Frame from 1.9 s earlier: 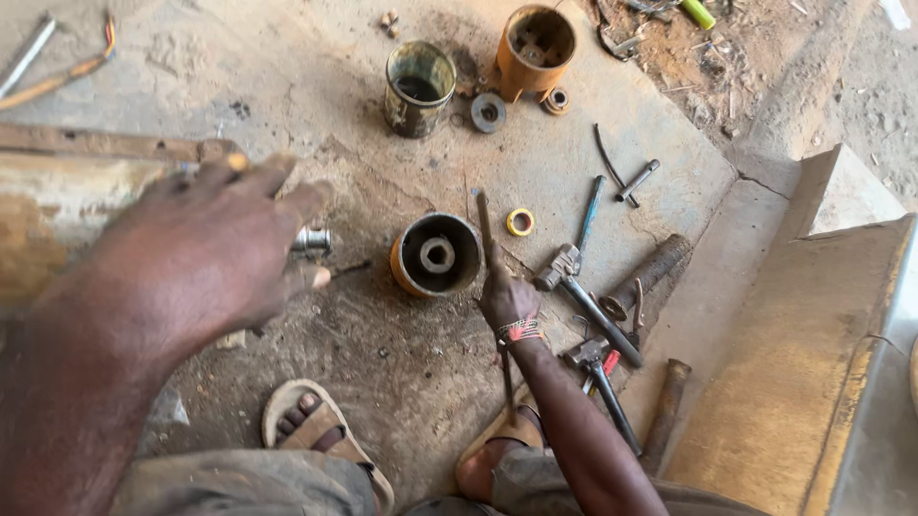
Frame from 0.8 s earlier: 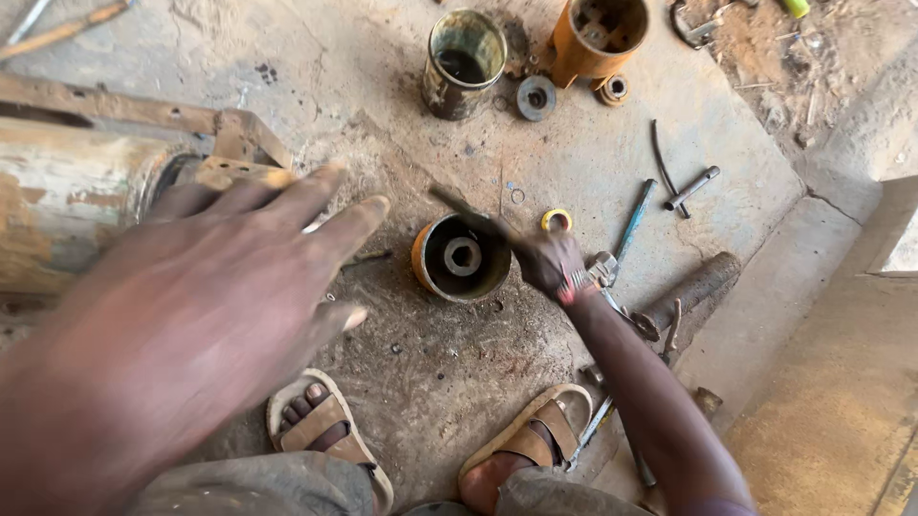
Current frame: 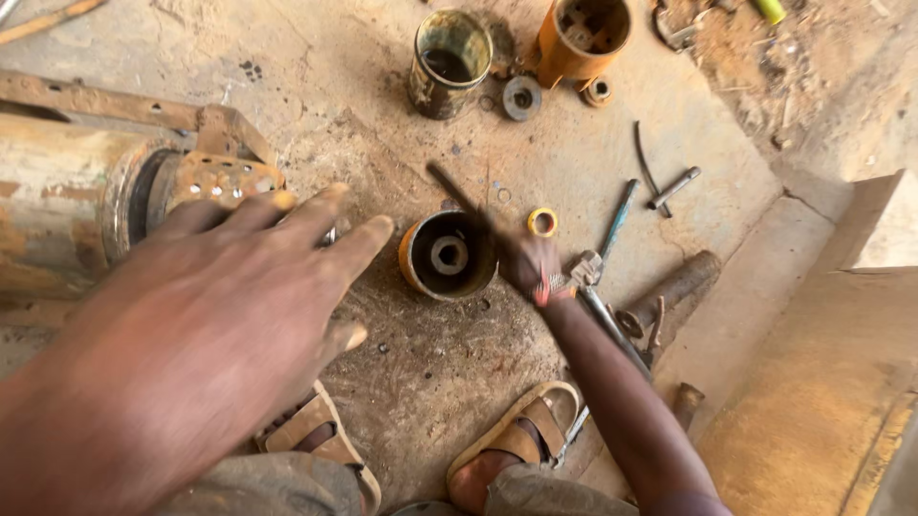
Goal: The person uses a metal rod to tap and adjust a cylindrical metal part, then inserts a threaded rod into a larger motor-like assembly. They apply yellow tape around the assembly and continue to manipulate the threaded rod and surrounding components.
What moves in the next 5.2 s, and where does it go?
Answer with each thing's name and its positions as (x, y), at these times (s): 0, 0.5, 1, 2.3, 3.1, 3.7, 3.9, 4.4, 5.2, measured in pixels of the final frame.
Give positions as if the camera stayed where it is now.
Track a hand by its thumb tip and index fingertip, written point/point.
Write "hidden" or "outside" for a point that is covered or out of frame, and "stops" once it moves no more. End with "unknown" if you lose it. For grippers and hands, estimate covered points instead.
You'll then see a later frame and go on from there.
long flat metal file: (512, 252) (512, 363) (483, 352) (511, 316) (492, 277) (488, 296) (472, 253) (515, 311) (473, 355)
left hand: (332, 328)/(354, 218) (333, 348)/(360, 232) (345, 354)/(358, 232) (285, 343)/(322, 236) (290, 311)/(345, 210) (239, 302)/(287, 209) (276, 281)/(341, 167) (281, 309)/(333, 210) (337, 287)/(385, 183)
right hand: (501, 250)/(484, 218) (488, 309)/(479, 285) (483, 302)/(488, 297) (460, 274)/(420, 243) (453, 259)/(422, 236) (443, 268)/(414, 257) (425, 246)/(396, 227) (500, 270)/(506, 247) (477, 303)/(485, 263)

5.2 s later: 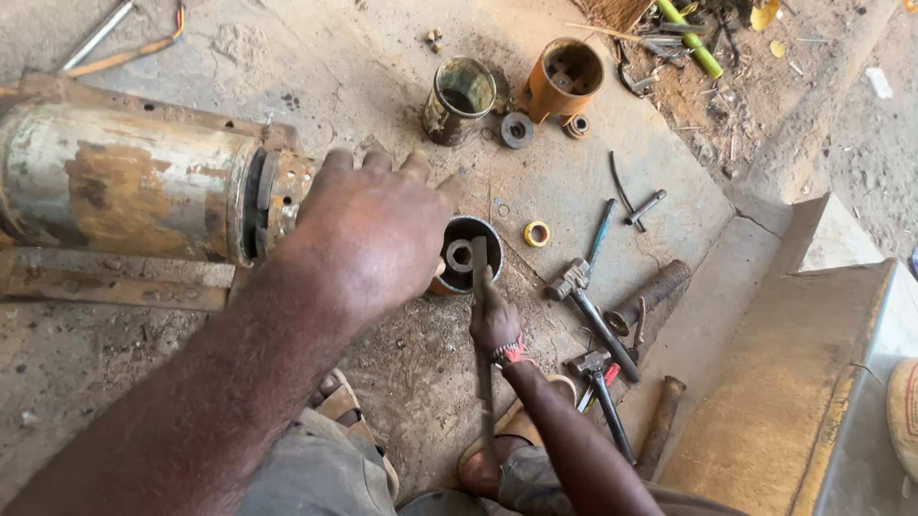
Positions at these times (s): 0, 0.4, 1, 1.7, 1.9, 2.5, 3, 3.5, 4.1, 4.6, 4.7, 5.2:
long flat metal file: (483, 351) (499, 349) (509, 365) (524, 368) (517, 369) (538, 371) (564, 319) (559, 291) (563, 298) (559, 335) (562, 352) (522, 361)
left hand: (417, 245)/(451, 170) (408, 243)/(429, 191) (405, 242)/(435, 184) (417, 249)/(436, 201) (416, 253)/(437, 198) (403, 249)/(426, 207) (413, 262)/(435, 214) (389, 262)/(429, 206) (366, 257)/(394, 201) (388, 261)/(415, 193) (399, 252)/(430, 183) (401, 252)/(432, 198)
right hand: (485, 304)/(493, 268) (484, 297)/(486, 266) (488, 314)/(491, 287) (483, 310)/(487, 294) (486, 304)/(494, 288) (503, 307)/(505, 283) (507, 285)/(504, 263) (499, 269)/(486, 254) (501, 287)/(483, 273) (495, 300)/(483, 280) (497, 307)/(482, 286) (476, 305)/(470, 288)

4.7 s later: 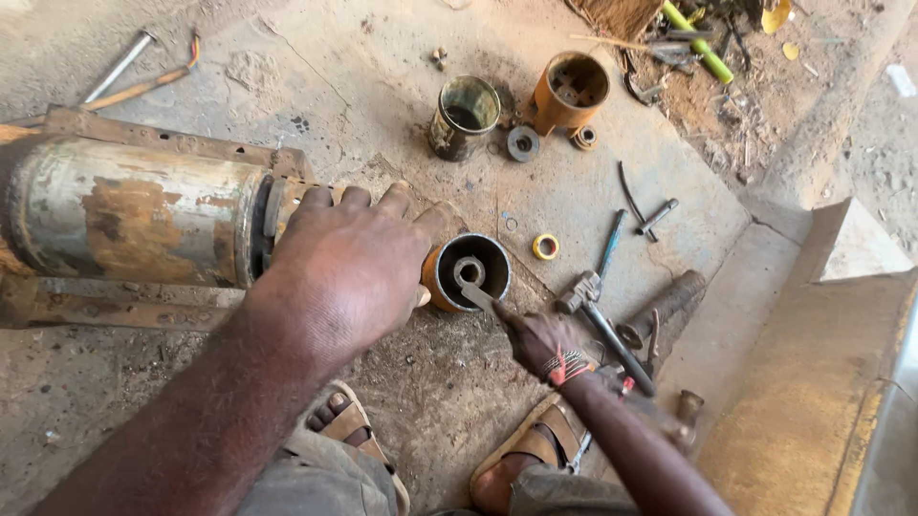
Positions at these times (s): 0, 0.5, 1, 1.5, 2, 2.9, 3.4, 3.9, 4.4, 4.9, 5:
long flat metal file: (572, 360) (534, 372) (548, 368) (563, 375) (579, 385) (519, 406) (522, 378) (536, 382) (594, 340) (608, 335) (608, 335)
left hand: (400, 270)/(430, 200) (402, 269)/(433, 213) (412, 290)/(435, 218) (432, 262)/(458, 198) (415, 261)/(450, 193) (416, 285)/(443, 207) (418, 279)/(438, 206) (428, 286)/(436, 206) (416, 272)/(431, 212) (389, 276)/(421, 206) (399, 284)/(423, 204)
right hand: (505, 316)/(490, 295) (485, 314)/(477, 297) (491, 315)/(484, 297) (501, 320)/(490, 293) (517, 318)/(510, 302) (493, 313)/(496, 306) (495, 297)/(498, 291) (490, 300)/(489, 287) (557, 335)/(546, 304) (449, 314)/(463, 248) (448, 310)/(469, 244)

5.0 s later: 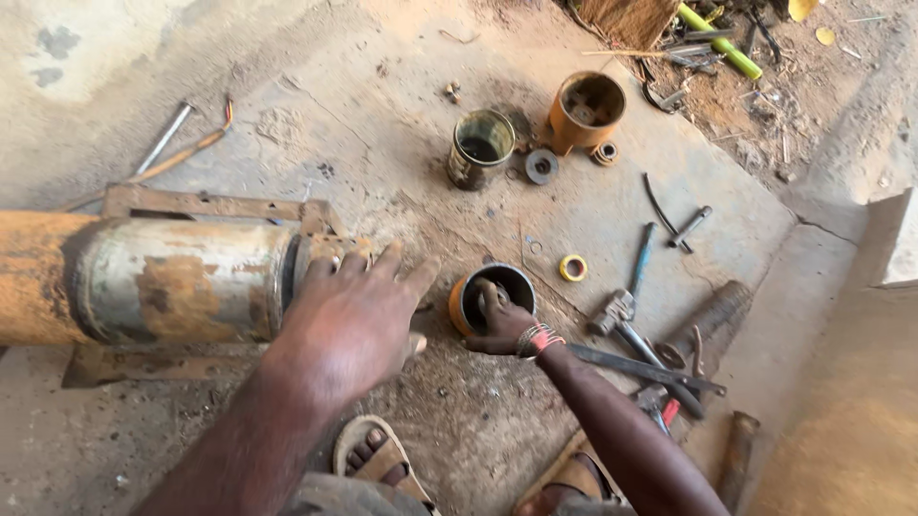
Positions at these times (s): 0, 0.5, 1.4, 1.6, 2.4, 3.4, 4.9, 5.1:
long flat metal file: (634, 367) (634, 367) (634, 367) (634, 367) (634, 367) (634, 367) (646, 348) (582, 382)
orange cylindrical housing with central bushing: (492, 301) (492, 301) (492, 301) (492, 301) (465, 304) (470, 329) (502, 341) (502, 341)
left hand: (403, 339)/(423, 257) (416, 354)/(422, 258) (392, 358)/(392, 271) (406, 366)/(403, 274) (405, 348)/(410, 271) (405, 354)/(415, 267) (463, 376)/(469, 307) (465, 334)/(444, 276)
right hand: (465, 346)/(481, 278) (457, 321)/(469, 338) (545, 300)/(531, 299) (503, 282)/(497, 265) (447, 304)/(464, 258) (516, 326)/(496, 308) (593, 311)/(596, 302) (550, 328)/(555, 311)

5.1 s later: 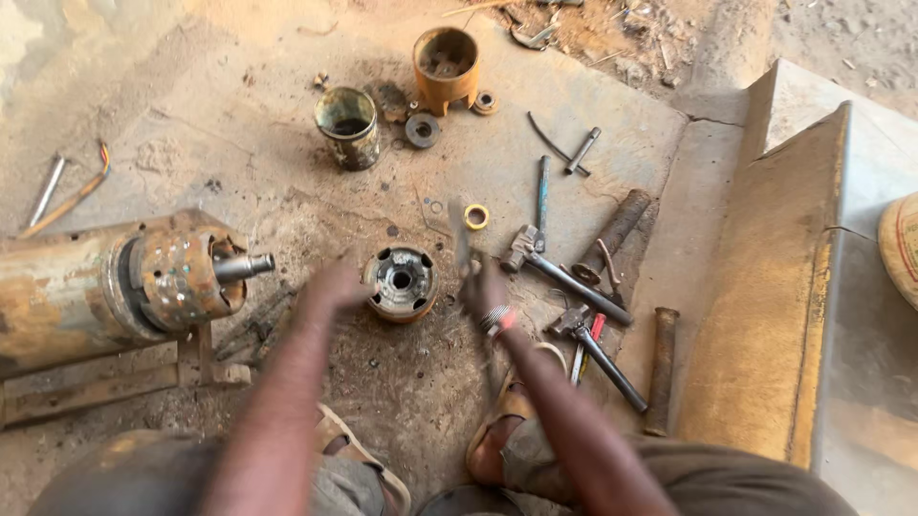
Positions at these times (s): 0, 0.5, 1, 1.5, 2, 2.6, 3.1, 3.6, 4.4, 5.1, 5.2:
long flat metal file: (475, 298) (418, 284) (393, 263) (403, 248) (399, 186) (401, 247) (424, 257) (418, 186) (416, 195) (416, 238) (416, 186)
orange cylindrical housing with central bushing: (400, 284) (399, 268) (400, 249) (400, 250) (393, 241) (398, 240) (397, 252) (393, 245) stops
left hand: (380, 287)/(353, 241) (396, 274)/(351, 267) (393, 259)/(371, 224) (396, 254)/(378, 223) (393, 253)/(382, 218) (395, 251)/(388, 214) (400, 256)/(363, 236) (395, 252)/(358, 234) (400, 257)/(371, 230) (399, 249)/(382, 215) (399, 255)/(381, 223)
right hand: (467, 267)/(471, 251) (439, 319)/(449, 293) (430, 303)/(447, 272) (443, 284)/(447, 256) (438, 256)/(439, 231) (448, 288)/(451, 254) (444, 280)/(450, 243) (440, 250)/(447, 213) (443, 250)/(446, 223) (444, 285)/(445, 262) (439, 251)/(439, 230)

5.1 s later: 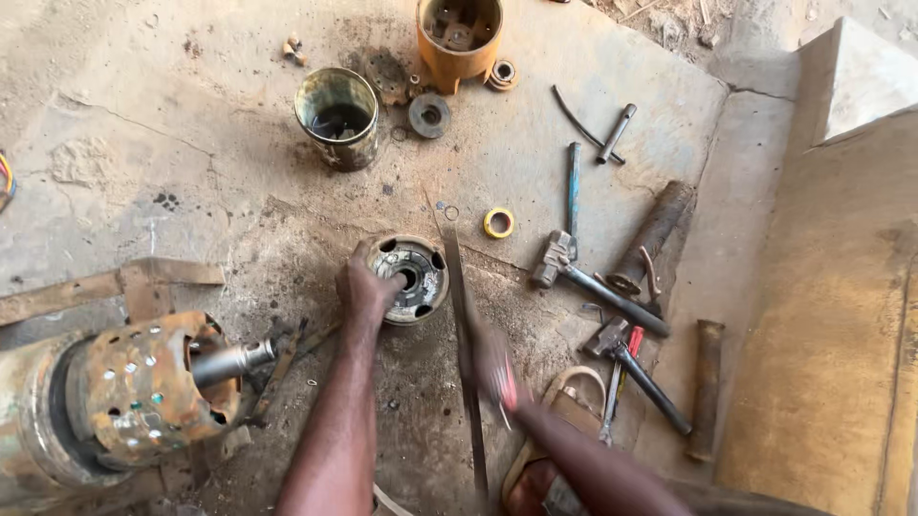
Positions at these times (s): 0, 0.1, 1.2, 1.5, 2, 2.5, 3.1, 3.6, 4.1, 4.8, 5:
long flat metal file: (466, 358) (459, 279) (500, 351) (492, 312) (485, 378) (480, 386) (459, 273) (457, 312) (457, 329) (458, 332) (470, 353)
left hand: (404, 273)/(381, 230) (404, 281)/(380, 240) (404, 278)/(382, 233) (396, 273)/(378, 230) (403, 286)/(365, 265) (406, 281)/(374, 246) (410, 282)/(390, 235) (406, 273)/(352, 224) (396, 277)/(360, 244) (405, 289)/(388, 241) (403, 289)/(378, 237)
right hand: (461, 317)/(462, 289) (452, 273)/(451, 246) (474, 294)/(465, 257) (457, 285)/(450, 245) (474, 326)/(469, 284) (471, 323)/(478, 283) (452, 253)/(454, 211) (463, 308)/(465, 273) (453, 294)/(462, 251) (456, 295)/(459, 258) (465, 307)/(469, 267)

